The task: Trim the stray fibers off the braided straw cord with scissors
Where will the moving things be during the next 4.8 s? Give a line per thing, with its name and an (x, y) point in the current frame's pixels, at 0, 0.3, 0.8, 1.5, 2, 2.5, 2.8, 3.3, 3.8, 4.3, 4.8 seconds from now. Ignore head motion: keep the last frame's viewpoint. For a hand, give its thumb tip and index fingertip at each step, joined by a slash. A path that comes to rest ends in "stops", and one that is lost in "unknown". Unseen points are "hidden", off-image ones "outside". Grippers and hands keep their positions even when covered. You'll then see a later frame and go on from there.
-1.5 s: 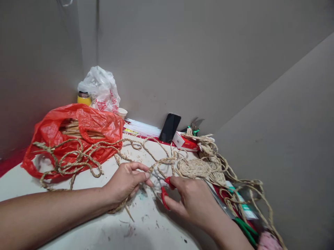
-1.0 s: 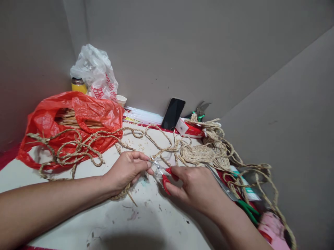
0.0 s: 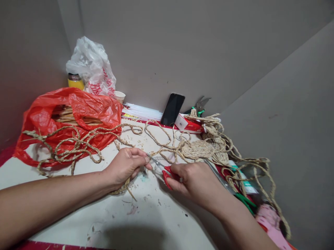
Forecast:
small red-handled scissors: (164, 172) (161, 172) (163, 167) (161, 169) (162, 164) (161, 165) (164, 162) (164, 160) (167, 157) (173, 152) (187, 151)
braided straw cord: (149, 156) (149, 157) (150, 153) (148, 154) (148, 151) (147, 152) (148, 152) (149, 152) (150, 153) (157, 165) (161, 167)
left hand: (150, 160)/(147, 159) (151, 161)/(147, 160) (150, 157)/(147, 156) (151, 158)/(147, 155) (150, 155)/(146, 153) (149, 155)/(146, 152) (150, 154)/(147, 152) (150, 156)/(147, 152) (151, 156)/(150, 152) (156, 170)/(160, 167) (159, 171)/(158, 167)
right hand: (168, 177)/(178, 183) (168, 178)/(177, 185) (169, 174)/(178, 183) (164, 174)/(173, 180) (165, 171)/(172, 179) (165, 172)/(172, 180) (166, 172)/(174, 178) (167, 168)/(174, 176) (168, 164)/(174, 175) (168, 153)/(168, 167) (177, 151)/(178, 164)

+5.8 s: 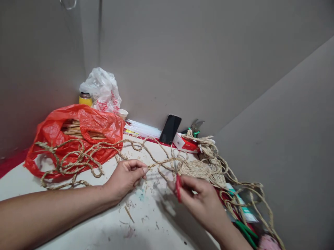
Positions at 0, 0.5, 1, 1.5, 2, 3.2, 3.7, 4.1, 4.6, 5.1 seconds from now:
small red-handled scissors: (177, 179) (161, 187) (160, 189) (161, 189) (170, 176) (181, 170) (177, 176) (161, 183) (160, 183) (161, 180)
braided straw cord: (149, 167) (149, 169) (148, 171) (148, 171) (150, 170) (162, 182) (151, 169) (149, 166) stops
left hand: (151, 168)/(147, 170) (152, 172)/(148, 171) (150, 174)/(146, 174) (150, 175)/(145, 174) (151, 174)/(149, 172) (159, 191)/(168, 193) (149, 168)/(150, 170) (149, 167)/(150, 168) stops
right hand: (170, 184)/(181, 198) (165, 194)/(172, 202) (164, 197)/(172, 206) (166, 198)/(175, 211) (165, 182)/(174, 197) (171, 171)/(173, 185) (168, 180)/(180, 192) (165, 191)/(172, 197) (164, 190)/(170, 201) (165, 187)/(173, 200)

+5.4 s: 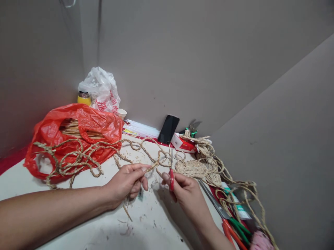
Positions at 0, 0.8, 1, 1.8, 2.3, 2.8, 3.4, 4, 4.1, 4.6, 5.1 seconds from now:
small red-handled scissors: (171, 173) (181, 168) (188, 172) (163, 183) (161, 181) (166, 177) (169, 192) (160, 189) (160, 189) (159, 189) (158, 186)
braided straw cord: (149, 169) (155, 184) (160, 188) (148, 168) (147, 169) (148, 170) (150, 172) (149, 172) stops
left hand: (148, 169)/(153, 168) (157, 194)/(157, 173) (159, 192)/(162, 200) (148, 171)/(150, 164) (148, 172)/(150, 164) (147, 171)/(151, 168) (151, 175)/(148, 172) (151, 179)/(146, 175) (151, 179)/(145, 175) (149, 178)/(144, 174) (149, 176)/(144, 174)
right hand: (163, 174)/(174, 192) (172, 169)/(175, 183) (175, 168)/(177, 183) (165, 189)/(172, 192) (164, 188)/(171, 197) (167, 184)/(175, 195) (174, 200)/(182, 208) (164, 193)/(171, 200) stops

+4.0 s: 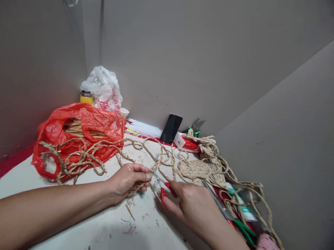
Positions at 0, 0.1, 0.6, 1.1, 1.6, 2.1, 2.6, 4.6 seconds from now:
small red-handled scissors: (163, 188) (163, 188) (162, 188) (161, 185) (160, 187) (160, 185) (159, 186) (316, 179)
braided straw cord: (152, 171) (152, 171) (150, 171) (150, 169) (150, 169) (150, 167) (150, 170) (141, 121)
left hand: (154, 178)/(149, 174) (154, 178)/(148, 174) (152, 177)/(147, 173) (152, 176)/(147, 173) (153, 176)/(147, 172) (151, 174)/(146, 171) (153, 178)/(146, 174) (111, 114)/(115, 118)
right hand: (167, 193)/(174, 199) (166, 194)/(174, 200) (165, 194)/(173, 202) (166, 192)/(173, 201) (164, 194)/(173, 203) (165, 192)/(173, 204) (164, 194)/(171, 205) (273, 163)/(284, 174)

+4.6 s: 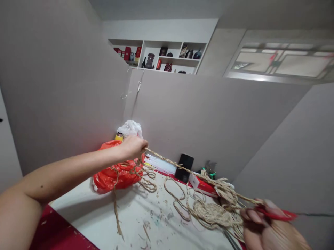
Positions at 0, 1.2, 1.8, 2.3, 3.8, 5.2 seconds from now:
small red-handled scissors: (290, 215) (262, 208) (232, 199) (219, 201) (188, 221) (184, 238)
braided straw cord: (159, 156) (171, 123) (133, 156) (191, 206) (172, 204) (173, 210)
left hand: (142, 149)/(143, 152) (155, 90)/(154, 85) (120, 130)/(122, 125) (191, 209)/(187, 192) (172, 206)/(171, 208) (173, 211)/(171, 215)
right hand: (257, 199)/(270, 211) (240, 196)/(248, 209) (214, 194)/(222, 206) (210, 193)/(209, 205) (186, 227)/(198, 240) (186, 244)/outside

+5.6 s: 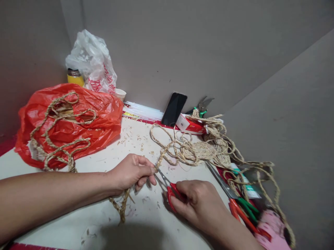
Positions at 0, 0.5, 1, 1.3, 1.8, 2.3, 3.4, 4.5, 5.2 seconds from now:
small red-handled scissors: (169, 187) (168, 184) (174, 175) (173, 174) (173, 176) (170, 179) (171, 176) (167, 177) (166, 176)
braided straw cord: (157, 167) (156, 166) (155, 164) (156, 161) (153, 163) (153, 156) (156, 158) stops
left hand: (158, 171)/(155, 173) (156, 170)/(154, 172) (157, 166)/(153, 164) (156, 164)/(154, 163) (158, 167)/(154, 163) (155, 157)/(157, 162) (158, 161)/(157, 159) stops
right hand: (171, 193)/(184, 206) (171, 191)/(180, 202) (174, 181)/(185, 195) (173, 182)/(184, 194) (173, 182)/(185, 195) (172, 186)/(183, 198) (174, 182)/(181, 193) (170, 183)/(178, 191) (170, 183)/(177, 191)

